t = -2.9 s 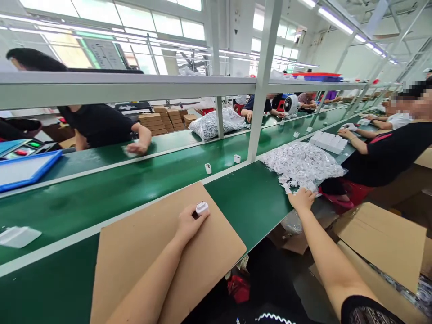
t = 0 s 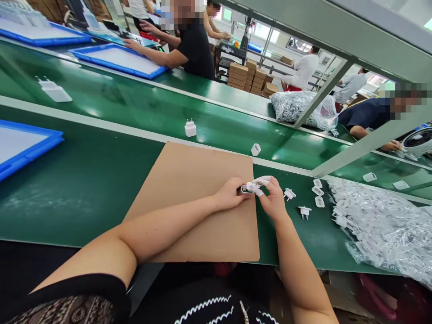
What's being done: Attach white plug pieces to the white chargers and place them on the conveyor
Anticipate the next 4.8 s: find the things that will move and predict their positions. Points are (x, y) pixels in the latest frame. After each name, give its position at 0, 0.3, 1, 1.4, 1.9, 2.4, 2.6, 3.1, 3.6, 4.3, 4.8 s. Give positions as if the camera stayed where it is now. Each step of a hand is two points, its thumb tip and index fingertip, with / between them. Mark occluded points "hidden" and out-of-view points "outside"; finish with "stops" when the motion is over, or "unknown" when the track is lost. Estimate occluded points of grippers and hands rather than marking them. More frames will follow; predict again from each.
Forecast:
white charger: (246, 189) (242, 188) (243, 189) (263, 208) (224, 132) hidden hidden hidden hidden hidden hidden
white charger: (256, 149) (256, 149) (256, 149) (256, 149) (256, 149) (233, 144) (263, 176) (259, 195) (249, 190) (242, 190) (252, 198)
white plug piece: (290, 194) (290, 194) (290, 194) (290, 194) (282, 191) (279, 186) (279, 182) (270, 185) (260, 189) (251, 189) (252, 187)
left hand: (249, 196)/(247, 193) (249, 196)/(245, 193) (249, 196)/(245, 193) (249, 197)/(247, 192) (215, 139)/(211, 130) (222, 146)/(225, 144) (243, 171)/(244, 165) (252, 197)/(250, 192) (253, 196)/(249, 193) stops
right hand: (254, 187)/(251, 183) (251, 188)/(247, 185) (253, 188)/(248, 188) (253, 186)/(254, 177) (284, 193)/(282, 184) (275, 184)/(275, 179) (277, 181)/(274, 178) (267, 182)/(267, 179) (258, 186)/(260, 181) (252, 188)/(248, 182) (253, 190)/(248, 185)

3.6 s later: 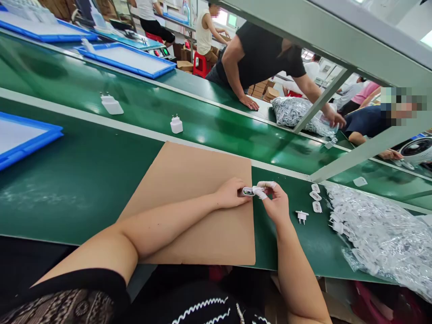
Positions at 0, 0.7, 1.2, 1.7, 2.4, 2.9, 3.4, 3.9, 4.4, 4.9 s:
white charger: (247, 192) (237, 192) (251, 206) (281, 216) (227, 133) (146, 109) stops
white plug piece: (258, 192) (249, 191) (250, 190) hidden hidden hidden hidden hidden hidden hidden
white plug piece: (317, 207) (317, 207) (317, 207) (317, 207) (293, 189) (258, 190) (257, 189) (256, 185) (255, 187) (261, 185)
left hand: (250, 199)/(246, 195) (250, 198)/(245, 196) (250, 199)/(246, 196) (252, 196)/(251, 188) (228, 143)/(223, 132) (261, 202)/(259, 192) (255, 191)/(254, 183) (256, 187)/(249, 187) (255, 188)/(248, 186) (251, 186)/(246, 181)
right hand: (256, 189)/(258, 184) (250, 190)/(246, 185) (251, 192)/(246, 187) (288, 182)/(296, 178) (293, 189)/(296, 185) (257, 189)/(253, 183) (258, 190)/(255, 182) (264, 186)/(258, 182) (256, 193)/(256, 184) (260, 185)/(259, 180)

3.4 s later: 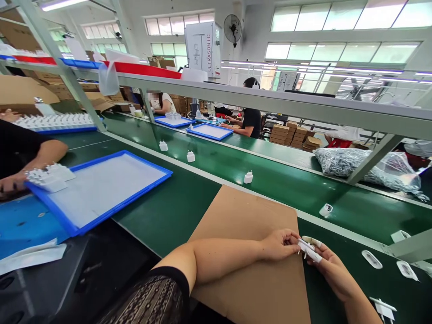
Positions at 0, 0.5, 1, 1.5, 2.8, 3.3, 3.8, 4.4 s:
white charger: (326, 210) (326, 210) (326, 210) (326, 210) (293, 246) (291, 246) (292, 248) (274, 196)
white plug piece: (305, 248) (304, 243) (303, 244) (310, 244) (301, 248) (297, 248) (296, 246) hidden
left hand: (303, 250)/(301, 239) (304, 245)/(296, 243) (303, 245)/(294, 241) (298, 242)/(291, 234) (296, 258)/(292, 249) (296, 257)/(290, 250) (296, 257)/(289, 249) (278, 204)/(276, 198)
right hand: (308, 249)/(302, 239) (315, 245)/(305, 239) (305, 252)/(303, 241) (310, 243)/(307, 237) (305, 248)/(298, 239) (303, 250)/(293, 240) (302, 252)/(297, 250) (353, 259)/(359, 252)

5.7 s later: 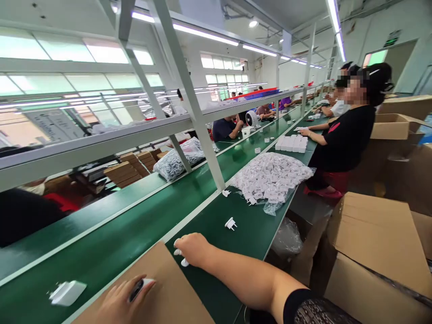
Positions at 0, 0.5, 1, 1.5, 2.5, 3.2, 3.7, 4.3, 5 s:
white charger: (140, 288) outside outside outside outside outside outside (88, 277) outside
white plug piece: (182, 258) (191, 275) (173, 265) (158, 281) (160, 285) (159, 286) hidden hidden hidden
white plug piece: (231, 224) (231, 224) (231, 224) (231, 224) (231, 224) (231, 224) (224, 228) (221, 233) (218, 240)
left hand: (146, 283)/(145, 283) (148, 298)/(146, 292) (153, 299)/(154, 287) (164, 298)/(161, 292) (163, 298)/(160, 297) (166, 296)/(168, 291) (167, 280)/(164, 281) (121, 257)/(107, 259) (188, 277)/(188, 263)
right hand: (179, 256)/(178, 253) (183, 242)/(179, 242) (163, 276)/(164, 267) (149, 289)/(150, 276) (159, 285)/(148, 293) (162, 290)/(151, 292) (228, 236)/(222, 227) (227, 241)/(215, 235) (220, 249)/(214, 238)

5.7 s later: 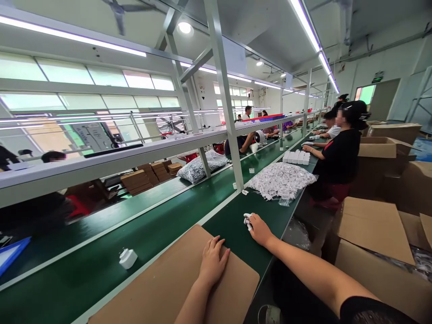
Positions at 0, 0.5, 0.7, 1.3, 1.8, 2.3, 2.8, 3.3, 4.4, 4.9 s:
white charger: (235, 185) (235, 185) (235, 185) (235, 185) (235, 185) (235, 185) (222, 194) (236, 209) (184, 243) (181, 250)
white plug piece: (248, 221) (244, 224) (243, 223) (245, 224) (243, 225) (241, 225) (241, 226) (243, 221) (211, 233) (204, 245)
left hand: (226, 248)/(225, 240) (226, 248)/(225, 240) (226, 248)/(225, 240) (226, 248)/(225, 240) (225, 248)/(222, 238) (216, 231)/(210, 223) (213, 207)/(212, 201) (213, 241)/(210, 236) (209, 251)/(206, 249) (209, 250)/(206, 250)
right hand: (250, 225)/(245, 220) (248, 227)/(241, 224) (248, 227)/(240, 222) (249, 226)/(245, 225) (247, 227)/(241, 225) (244, 228)/(238, 225) (246, 230)/(241, 229) (239, 221)/(242, 220) (205, 234)/(206, 227) (204, 245)/(198, 245)

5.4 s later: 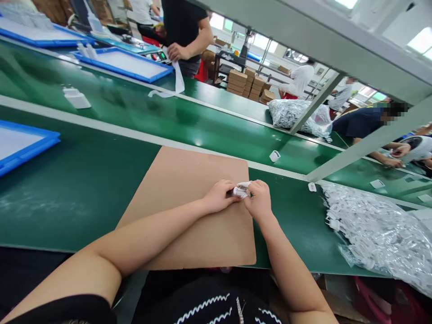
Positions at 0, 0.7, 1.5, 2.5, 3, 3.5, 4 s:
white charger: (239, 192) (266, 210) (269, 212) (272, 205) (246, 169) (224, 140) (224, 140)
white charger: (275, 156) (275, 156) (275, 156) (275, 156) (275, 156) (251, 159) (224, 163)
white plug piece: (312, 187) (312, 187) (312, 187) (312, 187) (298, 187) stops
right hand: (246, 194)/(241, 192) (237, 196)/(240, 193) (234, 194)/(240, 193) (287, 183)/(291, 178) (299, 190)/(300, 186) (298, 186)/(298, 183) (299, 186)/(298, 183)

